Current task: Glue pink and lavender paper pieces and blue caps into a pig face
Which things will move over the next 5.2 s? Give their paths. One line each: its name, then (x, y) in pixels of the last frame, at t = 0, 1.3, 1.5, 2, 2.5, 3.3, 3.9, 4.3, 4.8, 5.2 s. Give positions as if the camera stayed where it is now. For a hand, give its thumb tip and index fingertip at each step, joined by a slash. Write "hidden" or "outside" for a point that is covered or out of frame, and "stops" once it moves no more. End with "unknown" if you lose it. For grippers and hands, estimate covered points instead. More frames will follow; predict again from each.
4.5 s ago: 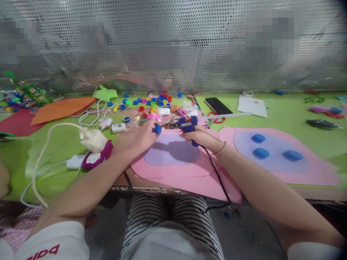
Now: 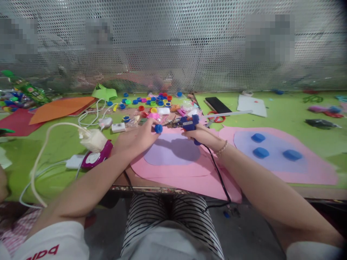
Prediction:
blue hot glue gun: (189, 123) (189, 121) (191, 118) (194, 117) stops
blue bottle cap: (159, 129) (159, 129) (159, 129) (163, 130) (165, 133) (171, 141) stops
left hand: (159, 133)/(159, 125) (159, 133)/(158, 125) (159, 132)/(157, 126) (164, 135)/(165, 127) (165, 136)/(167, 127) (171, 144)/(174, 138) (171, 142)/(174, 137) (171, 142)/(175, 137) (171, 142)/(174, 138) (164, 147)/(173, 137)
right hand: (183, 135)/(188, 136) (182, 132)/(186, 134) (184, 129)/(187, 131) (186, 126)/(187, 127) stops

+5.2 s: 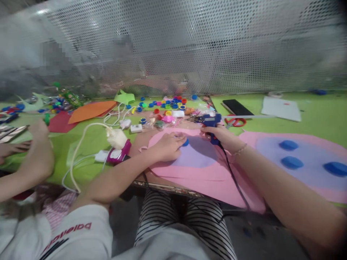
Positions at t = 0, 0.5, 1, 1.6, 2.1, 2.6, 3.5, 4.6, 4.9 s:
blue hot glue gun: (210, 121) (208, 122) (208, 126) (207, 131) (206, 133) (199, 140) (193, 151) (218, 117) (219, 117)
left hand: (179, 149)/(188, 140) (182, 146)/(186, 145) (177, 145)/(184, 145) (176, 144)/(185, 144) (176, 145)/(185, 144) (172, 138)/(183, 136) (169, 140)/(185, 139) (171, 139)/(183, 140) (174, 140)/(186, 136)

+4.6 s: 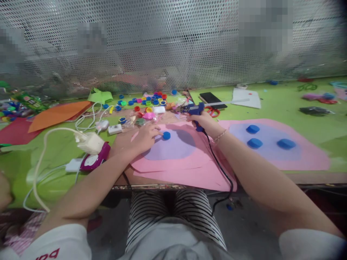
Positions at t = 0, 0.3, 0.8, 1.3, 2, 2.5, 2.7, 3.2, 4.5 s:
left hand: (153, 136)/(164, 136) (155, 137)/(167, 131) (159, 138)/(170, 129) (152, 133)/(161, 118) (166, 140)/(170, 133) (166, 140)/(171, 136) (166, 140)/(171, 137) (166, 138)/(166, 139) (162, 140)/(166, 129)
right hand: (187, 118)/(191, 119) (186, 117)/(190, 117) (185, 117)/(189, 117) (187, 115)/(192, 114) (184, 116)/(187, 115) (181, 120)/(183, 120) stops

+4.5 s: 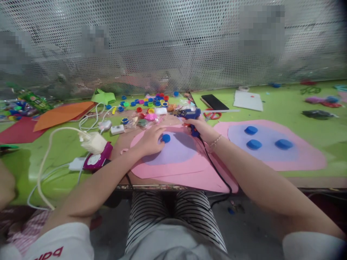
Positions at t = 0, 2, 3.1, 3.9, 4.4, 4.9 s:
blue bottle cap: (133, 104) (133, 104) hidden (135, 105) (149, 123) (146, 125)
left hand: (163, 141)/(168, 130) (136, 124)/(134, 123) unknown
right hand: (183, 122)/(185, 120) (186, 119)/(188, 117) (180, 121)/(184, 124) (181, 121)/(184, 123) (180, 124)/(184, 127) (181, 125)/(182, 127)

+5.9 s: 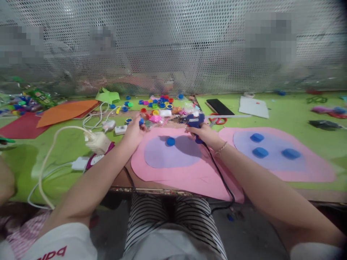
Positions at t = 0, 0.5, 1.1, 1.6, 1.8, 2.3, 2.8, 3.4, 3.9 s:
blue bottle cap: (142, 123) (147, 123) (155, 126) (159, 130) (159, 132) (164, 130) stops
left hand: (141, 116)/(141, 117) (147, 116)/(146, 118) (157, 125)/(157, 120) (159, 130)/(162, 126) (160, 131)/(161, 130) (164, 135)/(162, 129) stops

